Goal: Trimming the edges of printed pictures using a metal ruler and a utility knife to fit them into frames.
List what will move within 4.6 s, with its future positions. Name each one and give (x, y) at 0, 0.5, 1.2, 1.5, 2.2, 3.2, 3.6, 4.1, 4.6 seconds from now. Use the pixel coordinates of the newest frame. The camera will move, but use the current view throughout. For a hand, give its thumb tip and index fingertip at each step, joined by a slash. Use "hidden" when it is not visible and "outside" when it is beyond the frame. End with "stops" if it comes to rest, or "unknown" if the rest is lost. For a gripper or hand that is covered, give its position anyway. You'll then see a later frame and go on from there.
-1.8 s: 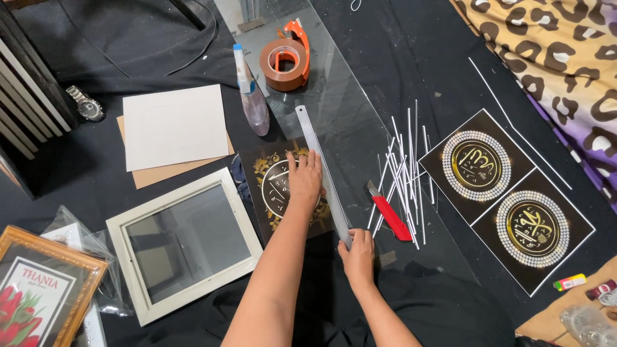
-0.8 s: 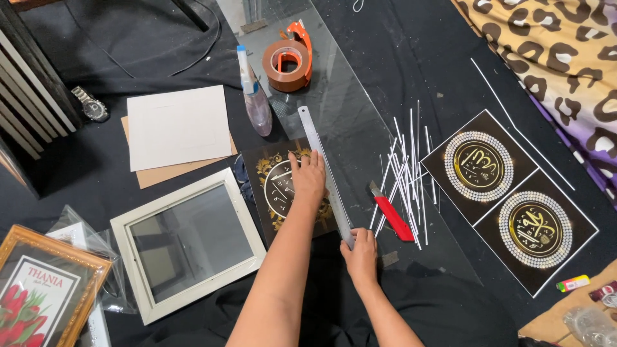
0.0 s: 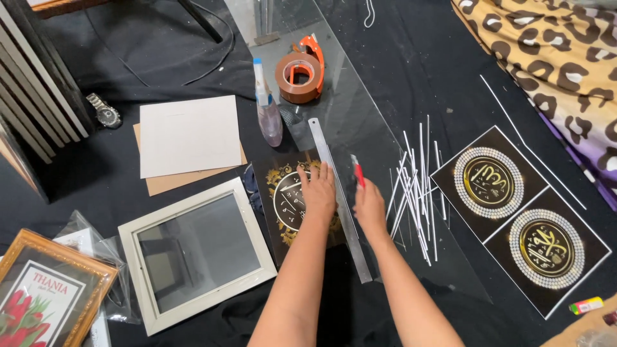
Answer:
red utility knife: (361, 177) (336, 160) (338, 172) (342, 186) (356, 225) (371, 253) (339, 161) (335, 164) (343, 187)
right hand: (358, 187)/(359, 182) (337, 169)/(336, 153) (340, 185)/(338, 166) (344, 200)/(342, 179) (358, 244)/(356, 220) (374, 269)/(374, 246) (340, 174)/(341, 152) (338, 179)/(335, 158) (346, 203)/(343, 179)

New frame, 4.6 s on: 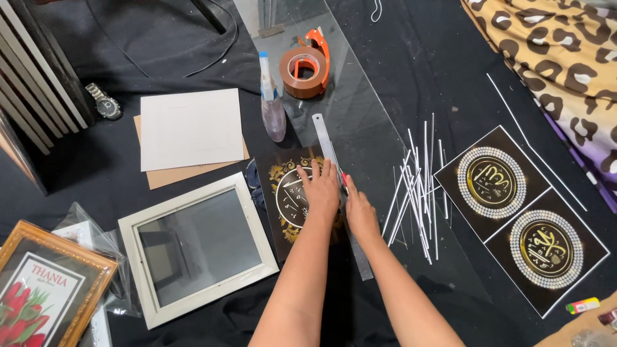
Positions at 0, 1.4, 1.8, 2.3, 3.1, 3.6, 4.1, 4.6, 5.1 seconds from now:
red utility knife: (347, 184) (374, 264) (358, 183) (339, 156) (354, 208) (367, 247) (373, 216) (338, 152) (345, 181)
left hand: (330, 179)/(333, 166) (328, 189)/(334, 162) (330, 184)/(333, 166) (332, 177)/(334, 164) (327, 181)/(332, 164) (328, 193)/(333, 162) (327, 189)/(332, 164) (330, 179)/(333, 166) (329, 178)/(332, 166)
right hand: (350, 201)/(347, 177) (375, 285)/(376, 256) (356, 199)/(359, 174) (342, 170)/(341, 148) (356, 224)/(354, 199) (369, 266)/(370, 240) (372, 231)/(375, 207) (341, 167)/(339, 146) (348, 197)/(345, 174)

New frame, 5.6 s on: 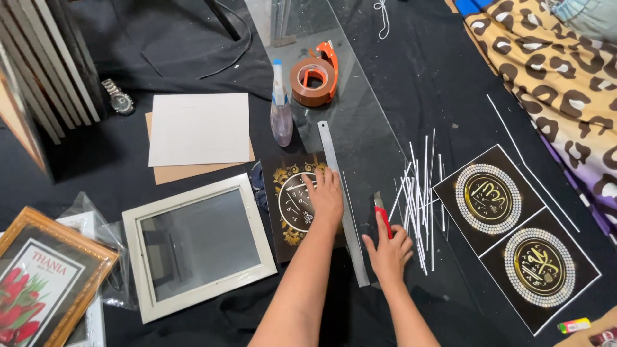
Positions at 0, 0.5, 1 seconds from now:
red utility knife: (384, 221) (382, 223) (396, 238)
left hand: (333, 186)/(334, 174) (288, 240)/(275, 218) (286, 242)/(262, 233)
right hand: (365, 238)/(377, 215) (378, 239)/(384, 223) (349, 258)/(352, 243)

